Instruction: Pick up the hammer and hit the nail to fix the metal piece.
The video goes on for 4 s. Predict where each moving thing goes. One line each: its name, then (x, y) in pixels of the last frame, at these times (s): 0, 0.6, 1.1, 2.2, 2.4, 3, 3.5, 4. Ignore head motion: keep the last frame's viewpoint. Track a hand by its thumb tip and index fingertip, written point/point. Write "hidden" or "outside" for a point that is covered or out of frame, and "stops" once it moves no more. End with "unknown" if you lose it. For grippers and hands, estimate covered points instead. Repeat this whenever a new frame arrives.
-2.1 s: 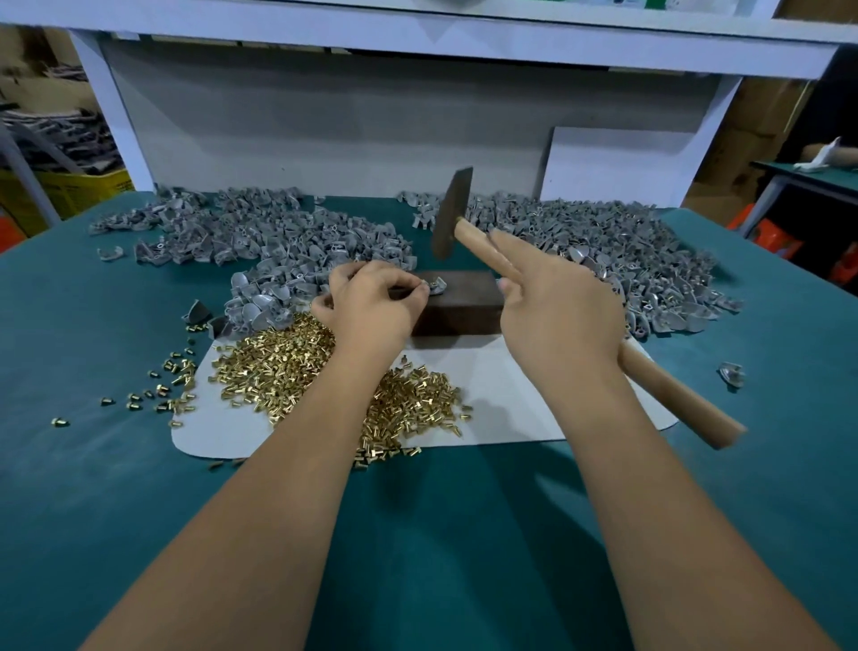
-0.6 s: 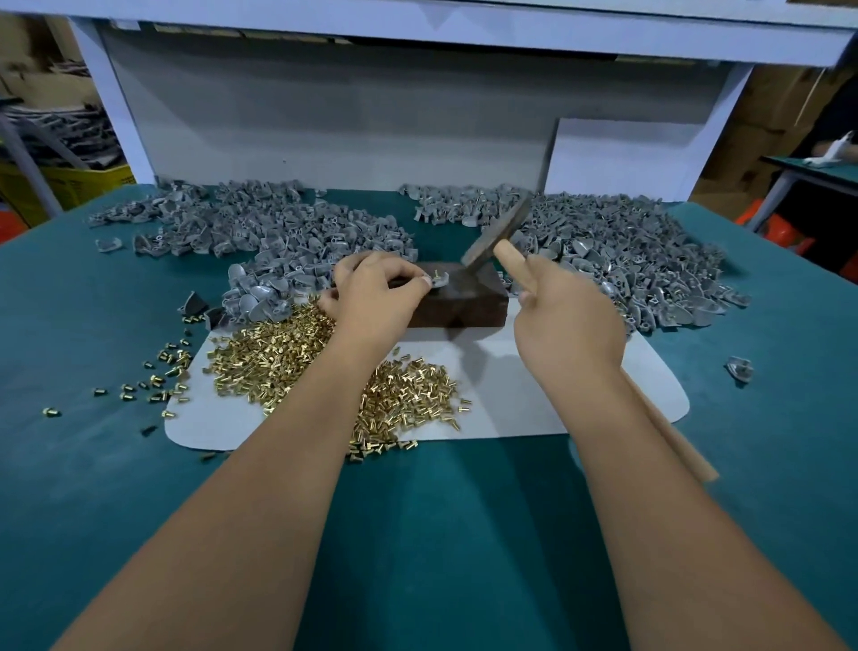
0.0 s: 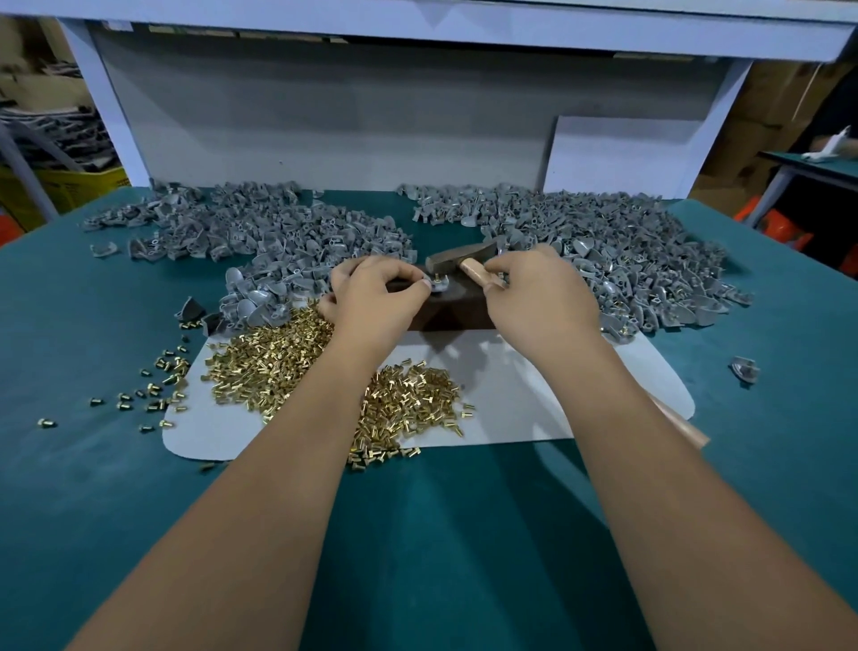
right hand: (497, 278)/(480, 272) (439, 268)/(433, 273) (443, 270)/(435, 278) (444, 272)/(435, 278) (453, 274)/(441, 277) (439, 271)/(438, 266) (444, 272)/(438, 280) (499, 283)/(513, 296)

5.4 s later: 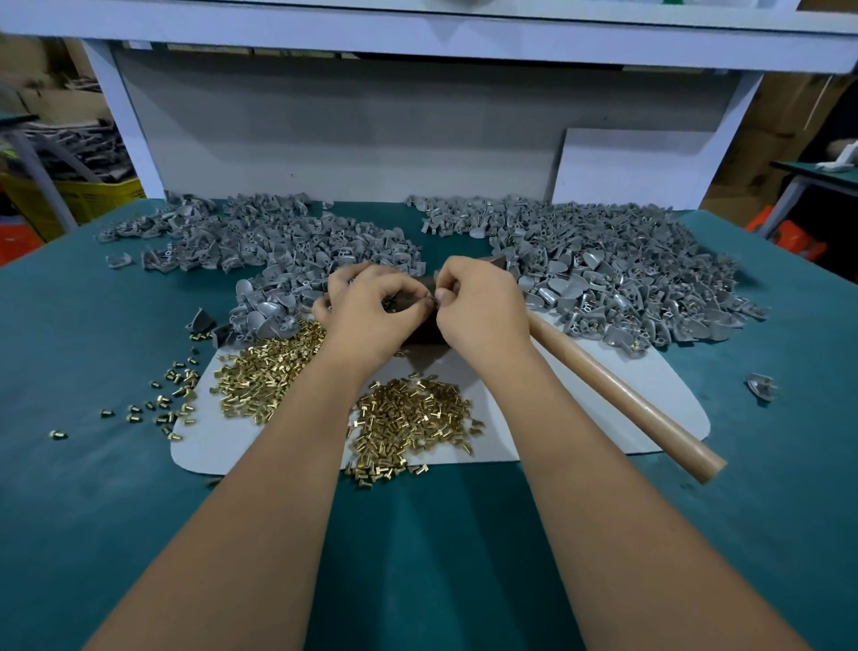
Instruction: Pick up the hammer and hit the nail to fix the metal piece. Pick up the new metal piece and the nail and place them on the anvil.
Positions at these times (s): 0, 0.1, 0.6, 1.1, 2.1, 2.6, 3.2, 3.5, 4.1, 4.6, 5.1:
wooden-handled hammer: (563, 349) (563, 349) (565, 346) (595, 304) (578, 308) (577, 323) (623, 362) (624, 376) stops
right hand: (443, 288)/(436, 293) (446, 283)/(438, 290) (512, 307)/(528, 323) (538, 263)/(523, 206) (528, 279)/(508, 210) (511, 294)/(486, 232) (587, 326)/(583, 325) (522, 282)/(523, 289) (442, 266)/(454, 283) (440, 266)/(458, 282) (441, 302)/(436, 290)

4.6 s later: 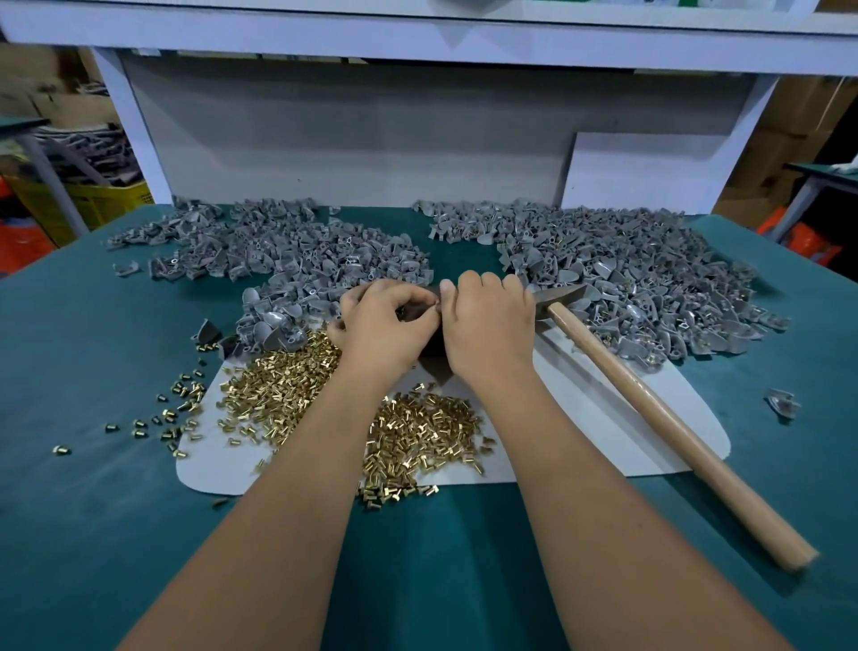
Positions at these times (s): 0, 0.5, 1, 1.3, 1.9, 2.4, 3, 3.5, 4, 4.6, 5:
small grey metal piece: (440, 306) (445, 308) (406, 281) (387, 270) (387, 271) (452, 309) stops
small brass nail: hidden hidden hidden hidden (384, 408) (471, 276) (449, 302) hidden hidden (450, 301) (448, 302)
left hand: (435, 301)/(439, 305) (444, 300)/(441, 307) (407, 275)/(411, 272) (387, 268)/(390, 262) (389, 268)/(388, 264) (440, 303)/(445, 300) stops
right hand: (448, 276)/(466, 292) (450, 314)/(444, 301) (440, 302)/(430, 300) (407, 381)/(401, 377) (390, 411)/(380, 406) (471, 272)/(474, 291) (455, 301)/(447, 305) stops

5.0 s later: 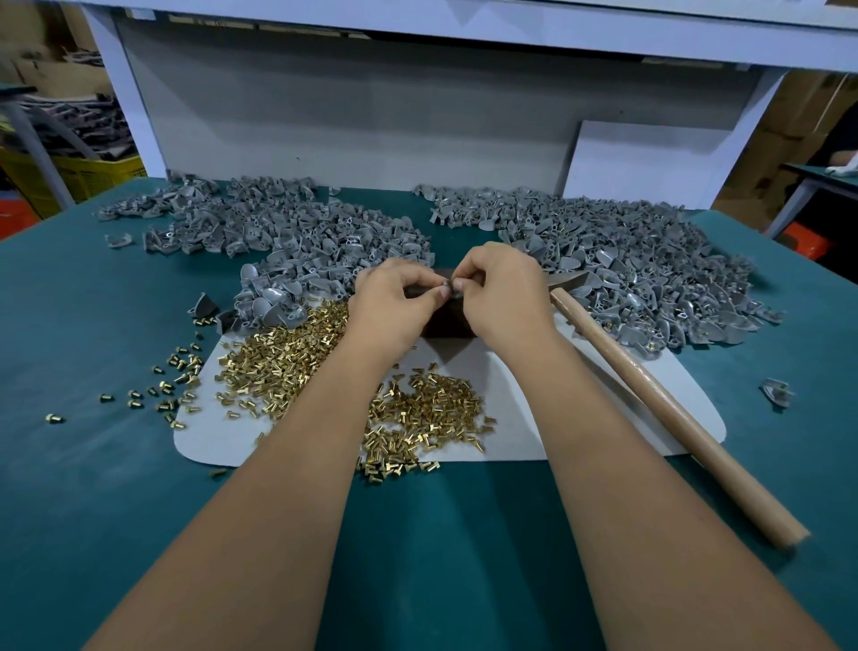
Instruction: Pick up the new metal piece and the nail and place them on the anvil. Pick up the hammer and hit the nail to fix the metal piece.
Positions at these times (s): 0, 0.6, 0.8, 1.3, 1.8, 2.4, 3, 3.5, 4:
right hand: (459, 276)/(452, 283) (484, 271)/(461, 271) (455, 275)/(449, 281) (462, 280)/(454, 286) (468, 259)/(457, 283) (456, 277)/(451, 283) (456, 275)/(452, 285) (454, 276)/(448, 282) (604, 350)/(614, 360)

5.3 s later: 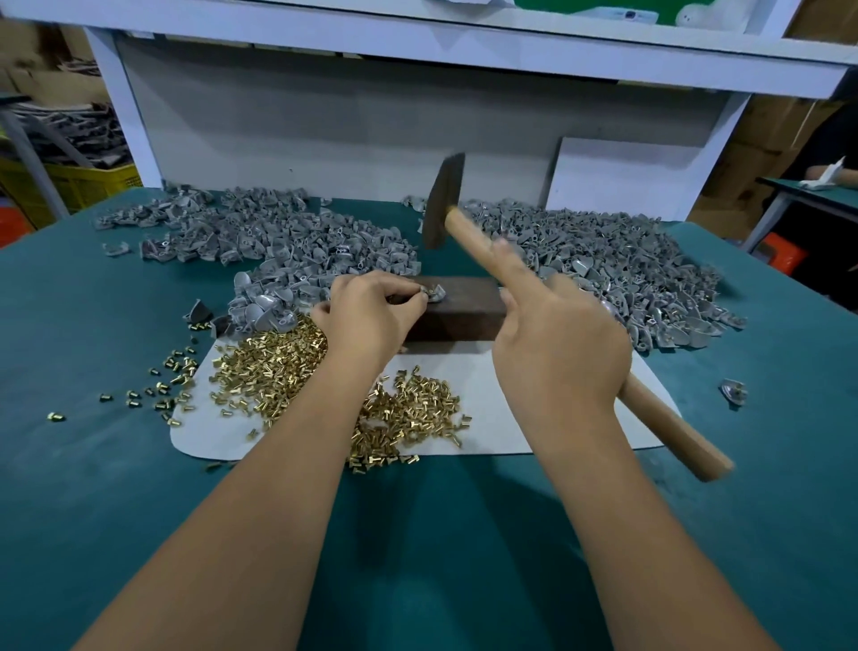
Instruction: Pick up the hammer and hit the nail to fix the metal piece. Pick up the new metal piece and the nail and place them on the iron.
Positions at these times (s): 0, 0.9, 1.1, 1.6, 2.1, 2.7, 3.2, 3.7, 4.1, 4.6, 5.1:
wooden-handled hammer: (550, 311) (557, 341) (558, 344) (559, 313) (562, 319) (608, 370) (595, 368) stops
small grey metal piece: (436, 294) (436, 294) (436, 294) (437, 293) (434, 292) (431, 296) (452, 289) (551, 235) hidden hidden hidden
small brass nail: (436, 290) hidden hidden hidden hidden (433, 292) (455, 288) hidden hidden hidden hidden
left hand: (423, 287)/(423, 286) (425, 288)/(423, 287) (427, 287)/(426, 290) (425, 287)/(423, 286) (424, 286)/(426, 286) (421, 286)/(427, 289) (440, 287)/(446, 273) (414, 271)/(422, 259) (328, 292)/(352, 256) (310, 309)/(326, 277) (302, 313)/(324, 285)
right hand: (513, 312)/(499, 246) (516, 312)/(496, 248) (514, 317)/(495, 255) (519, 321)/(511, 254) (531, 294)/(528, 241) (582, 343)/(578, 338) (493, 309)/(492, 284) (539, 238)/(550, 211) (420, 278)/(406, 259) (341, 366)/(352, 348) (348, 374)/(339, 380)

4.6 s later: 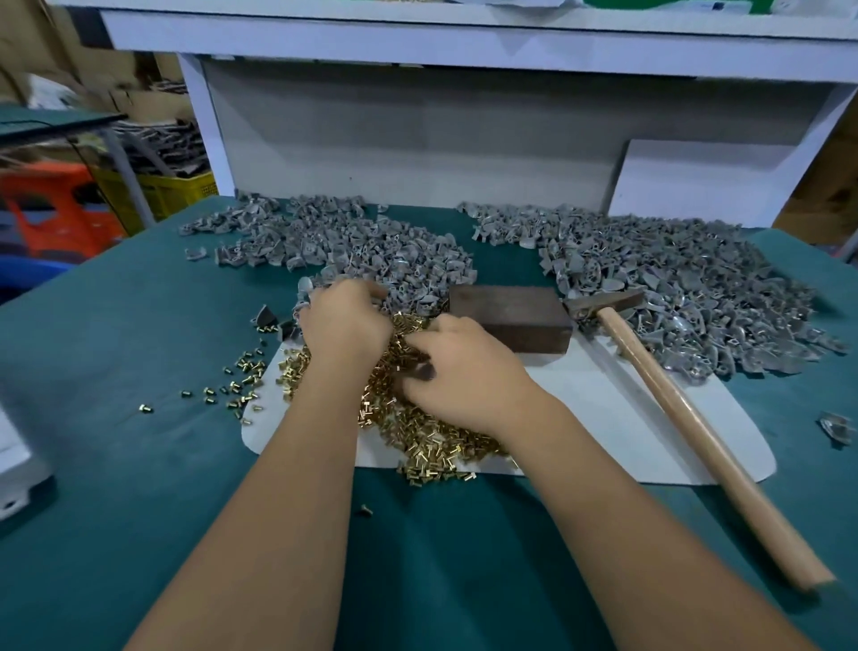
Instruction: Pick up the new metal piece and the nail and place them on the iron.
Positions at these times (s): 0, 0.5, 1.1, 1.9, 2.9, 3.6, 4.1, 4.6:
small grey metal piece: hidden hidden (377, 284) (478, 304) (491, 302) (491, 304) stops
small brass nail: hidden (399, 387) (439, 343) (520, 291) (494, 287) (518, 295) (505, 297) (496, 301)
left hand: (368, 316)/(384, 285) (361, 320)/(382, 293) (389, 294)/(394, 265) (451, 274)/(468, 261) (488, 285)/(493, 284) (480, 302)/(483, 300) (488, 301)/(492, 299) (485, 299)/(491, 297)
right hand: (399, 375)/(409, 357) (405, 384)/(397, 390) (447, 343)/(421, 327) (519, 296)/(524, 259) (494, 293)/(492, 282) (525, 293)/(515, 292) (513, 295)/(503, 296) (500, 294)/(493, 300)

